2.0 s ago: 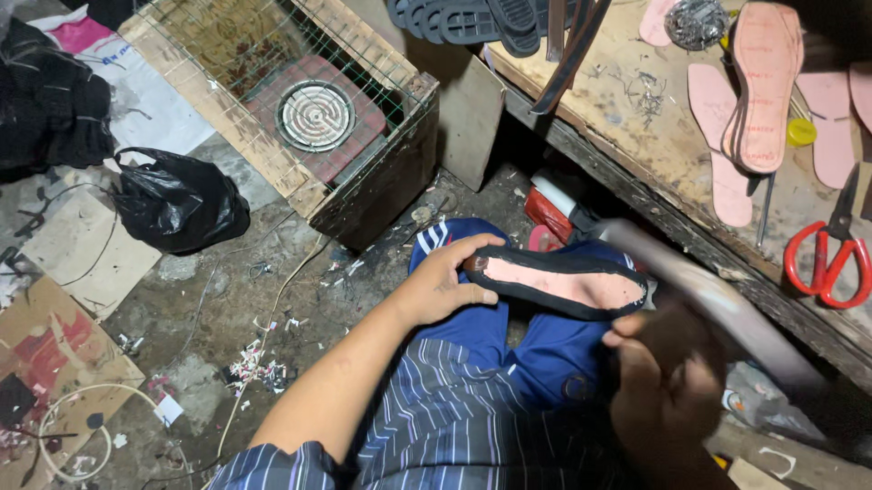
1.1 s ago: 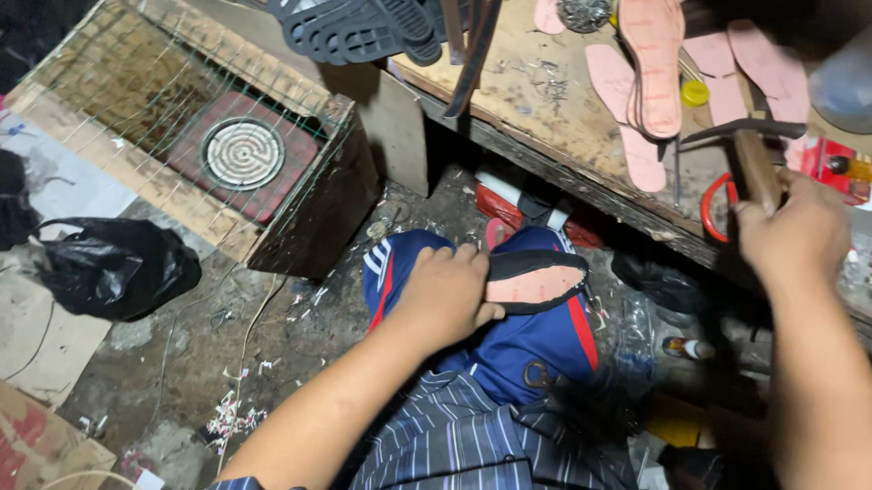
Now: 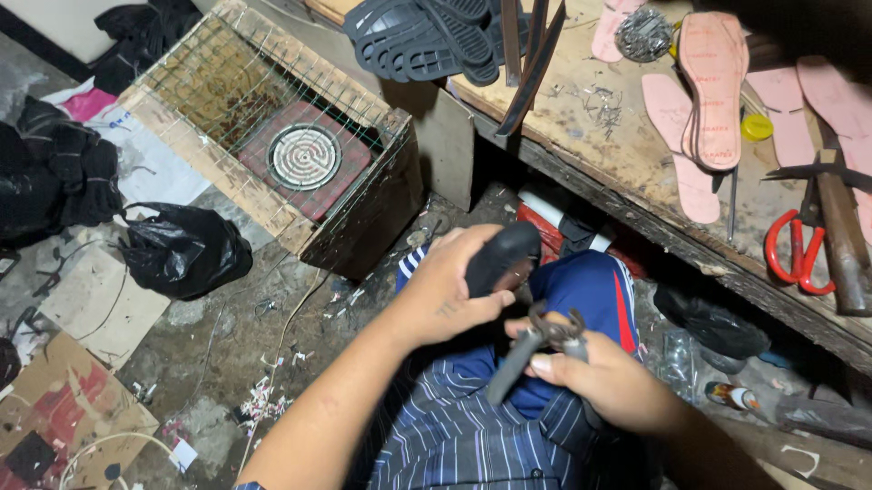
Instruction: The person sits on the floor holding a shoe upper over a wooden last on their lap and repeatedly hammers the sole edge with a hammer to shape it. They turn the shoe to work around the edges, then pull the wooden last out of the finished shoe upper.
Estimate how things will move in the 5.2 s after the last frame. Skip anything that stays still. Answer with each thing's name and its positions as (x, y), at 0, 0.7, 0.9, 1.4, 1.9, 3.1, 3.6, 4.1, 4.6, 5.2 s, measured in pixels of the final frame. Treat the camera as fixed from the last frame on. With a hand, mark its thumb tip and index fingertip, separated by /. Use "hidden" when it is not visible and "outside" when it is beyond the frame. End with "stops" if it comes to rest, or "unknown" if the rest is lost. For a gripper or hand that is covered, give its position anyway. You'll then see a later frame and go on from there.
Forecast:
black shoe upper on wooden last: (496, 264) (513, 292) (504, 295) (430, 238) (405, 244) (472, 298) (469, 289) (449, 306) (474, 315) (466, 310)
grey-handled pincers: (545, 351) (557, 352) (544, 358) (588, 287) (643, 139) (649, 166) stops
black strap with brown edging: (535, 71) (535, 71) (535, 71) (535, 71) (535, 71) (535, 71) (535, 71) (535, 71) (535, 71) (457, 278)
left hand: (506, 302)/(509, 236) (513, 322)/(526, 268) (503, 332)/(527, 277) (426, 215)/(412, 194) (342, 218)/(363, 195) (429, 270)/(482, 252) (428, 262)/(477, 262) (413, 294)/(477, 294) (455, 313)/(489, 312) (444, 314)/(462, 285)
right hand: (542, 363)/(514, 334) (558, 354)/(529, 363) (525, 358)/(522, 373) (572, 280)/(575, 295) (604, 183)/(629, 149) (501, 379)/(522, 296) (526, 330)/(522, 283) (440, 343)/(443, 339) (502, 168)/(504, 146) (558, 300)/(546, 281)

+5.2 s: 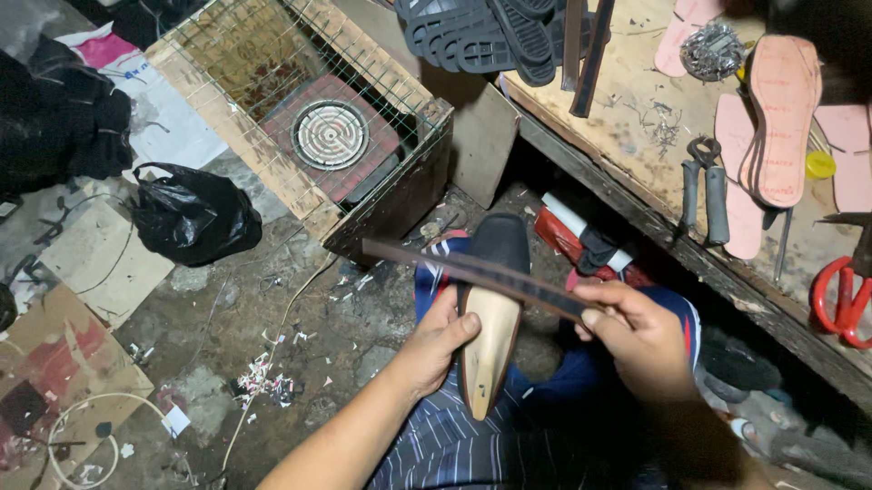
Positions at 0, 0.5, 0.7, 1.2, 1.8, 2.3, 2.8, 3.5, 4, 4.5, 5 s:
black shoe upper on wooden last: (493, 313) (527, 328) (519, 330) (564, 370) (562, 325) (542, 323) (554, 316) (552, 318) (554, 284) (545, 271) (552, 316)
black strap with brown edging: (484, 278) (515, 328) (514, 326) (534, 386) (559, 297) (541, 299) (553, 294) (557, 334) (536, 317) (520, 297) (588, 243)
left hand: (473, 316)/(489, 286) (486, 307)/(512, 314) (478, 314)/(508, 324) (507, 358)/(547, 328) (547, 355)/(556, 279) (533, 353)/(540, 285) (542, 344)/(543, 288) (541, 347)/(544, 289) (514, 312)/(503, 262) (504, 306)/(488, 256) (501, 334)/(499, 282)
right hand: (587, 314)/(576, 292) (576, 348)/(563, 339) (548, 344)/(539, 339) (565, 340)/(564, 299) (575, 311)/(571, 289) (554, 305)/(550, 293) (568, 349)/(559, 288) (561, 311)/(556, 289) (662, 261)/(652, 253) (562, 296)/(545, 292) (588, 291)/(584, 274)

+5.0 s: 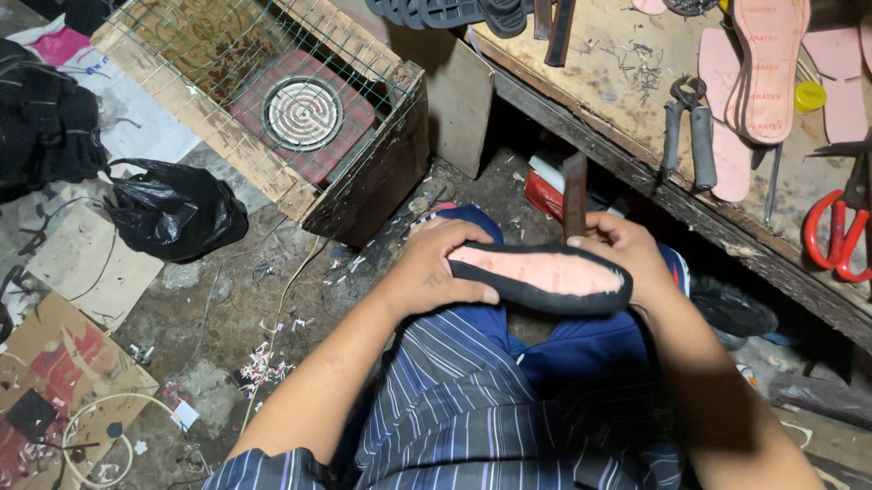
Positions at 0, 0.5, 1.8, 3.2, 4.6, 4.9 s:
black shoe upper on wooden last: (540, 278) (536, 288) (488, 268) (520, 297) (535, 311) (550, 276)
black strap with brown edging: (575, 200) (516, 200) (553, 290) (506, 303) (526, 325) (503, 299)
left hand: (488, 300)/(483, 247) (476, 315)/(484, 251) (466, 259)/(486, 257) (512, 315)/(512, 289) (491, 311)/(524, 289) (510, 319)/(504, 217)
right hand: (578, 250)/(573, 233) (542, 245)/(532, 239) (605, 269)/(593, 247) (544, 320)/(544, 311) (557, 324)/(548, 301) (646, 266)/(651, 242)

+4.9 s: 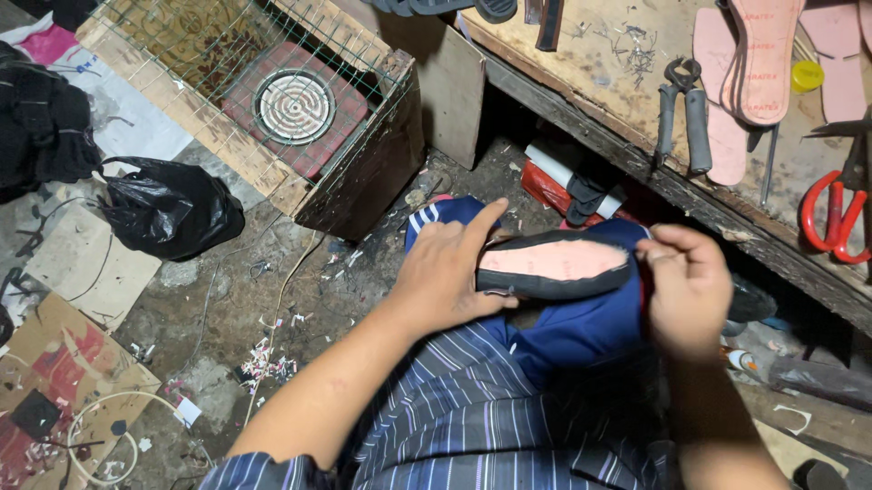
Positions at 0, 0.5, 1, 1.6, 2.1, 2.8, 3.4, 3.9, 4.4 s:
black shoe upper on wooden last: (545, 265) (510, 261) (485, 263) (485, 281) (472, 276) (470, 260) (483, 267) stops
wooden-handled hammer: (856, 132) (856, 132) (856, 132) (856, 132) outside (769, 141) stops
black strap with brown edging: (497, 290) (523, 292) (502, 274) (514, 293) (494, 286) (497, 254) (509, 244) (508, 254) (508, 253)
red-handled scissors: (843, 195) (843, 195) (843, 195) (843, 195) (843, 195) (852, 188) (643, 258) (552, 300) (550, 300)
left hand: (506, 309)/(497, 206) (499, 282)/(465, 221) (500, 302)/(504, 262) (504, 307)/(509, 259) (481, 300)/(498, 269) (483, 274)/(489, 247) (490, 264)/(496, 248) (494, 272)/(496, 252) (493, 271)/(497, 253)
right hand: (643, 253)/(647, 229) (517, 306)/(523, 247) (516, 288)/(566, 231) (586, 268)/(585, 252) (870, 196)/outside (825, 192)/(859, 194) (653, 277)/(615, 265) (542, 323)/(533, 298) (540, 324)/(533, 293)

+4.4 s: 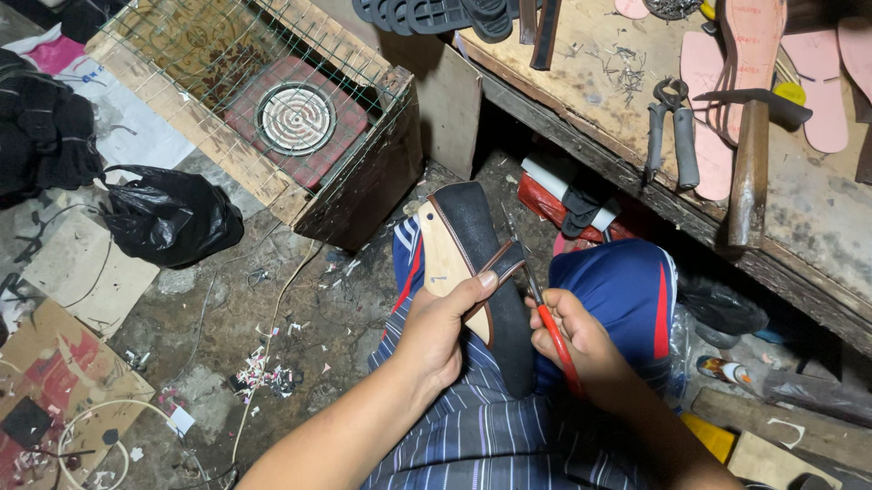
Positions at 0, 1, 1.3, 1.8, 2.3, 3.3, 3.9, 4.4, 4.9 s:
black shoe upper on wooden last: (474, 279) (476, 284) (472, 282) (478, 270) (506, 263) (529, 277) stops
black strap with brown edging: (501, 263) (492, 269) (490, 269) (506, 278) (555, 252) (526, 257) (524, 258) (530, 256) (532, 256)
red-handled scissors: (542, 308) (554, 298) (613, 267) (806, 190) (809, 197) stops
left hand: (487, 279)/(491, 262) (477, 285)/(497, 265) (472, 286)/(488, 264) (491, 290)/(504, 260) (521, 314)/(532, 276) (512, 305)/(522, 245) (509, 303)/(520, 248) (513, 303)/(516, 267) (519, 299)/(519, 294)
right hand: (533, 332)/(527, 302) (547, 320)/(539, 300) (592, 291)/(614, 284) (793, 212)/(819, 197) (538, 311)/(545, 252) (547, 266)/(542, 254) (544, 265)/(538, 254) (553, 290)/(532, 266) (551, 284)/(531, 263)

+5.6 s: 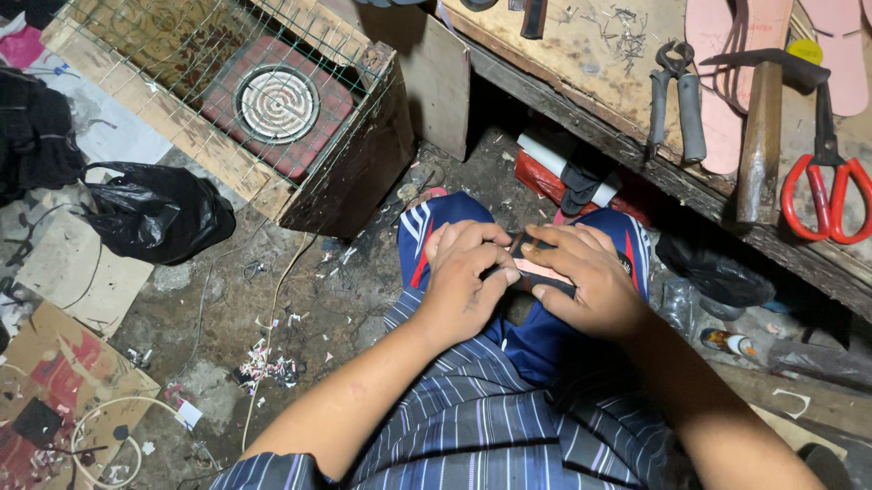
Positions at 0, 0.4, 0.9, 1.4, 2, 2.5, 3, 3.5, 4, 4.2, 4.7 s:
black shoe upper on wooden last: (534, 267) (534, 268) (537, 274) (538, 266) (538, 262) (535, 263) (533, 263) (543, 262) (543, 231) (521, 256) (557, 300)
wooden-handled hammer: (762, 129) (762, 129) (762, 129) (762, 129) (688, 213) (580, 293) (631, 301) (569, 296) (636, 357) hidden hidden
black strap with brown edging: (522, 245) (524, 248) (519, 256) (527, 252) (523, 248) (526, 245) (524, 249) (526, 244) (539, 246) (521, 266) (549, 326)
left hand: (513, 275)/(510, 268) (515, 281)/(510, 272) (505, 288)/(511, 246) (502, 277)/(520, 245) (504, 258)/(521, 233) (509, 279)/(520, 232) (521, 293)/(521, 232) (519, 287)/(524, 233) (525, 246)/(539, 201) (510, 279)/(536, 254) (551, 351)/(572, 270)
right hand: (542, 294)/(528, 253) (525, 293)/(531, 256) (524, 292)/(530, 263) (564, 249)/(572, 223) (682, 264)/(691, 224) (588, 333)/(603, 278) (614, 338)/(636, 300) (599, 332)/(606, 293) (665, 406)/(671, 379) (660, 417)/(670, 378) (562, 342)/(593, 255)

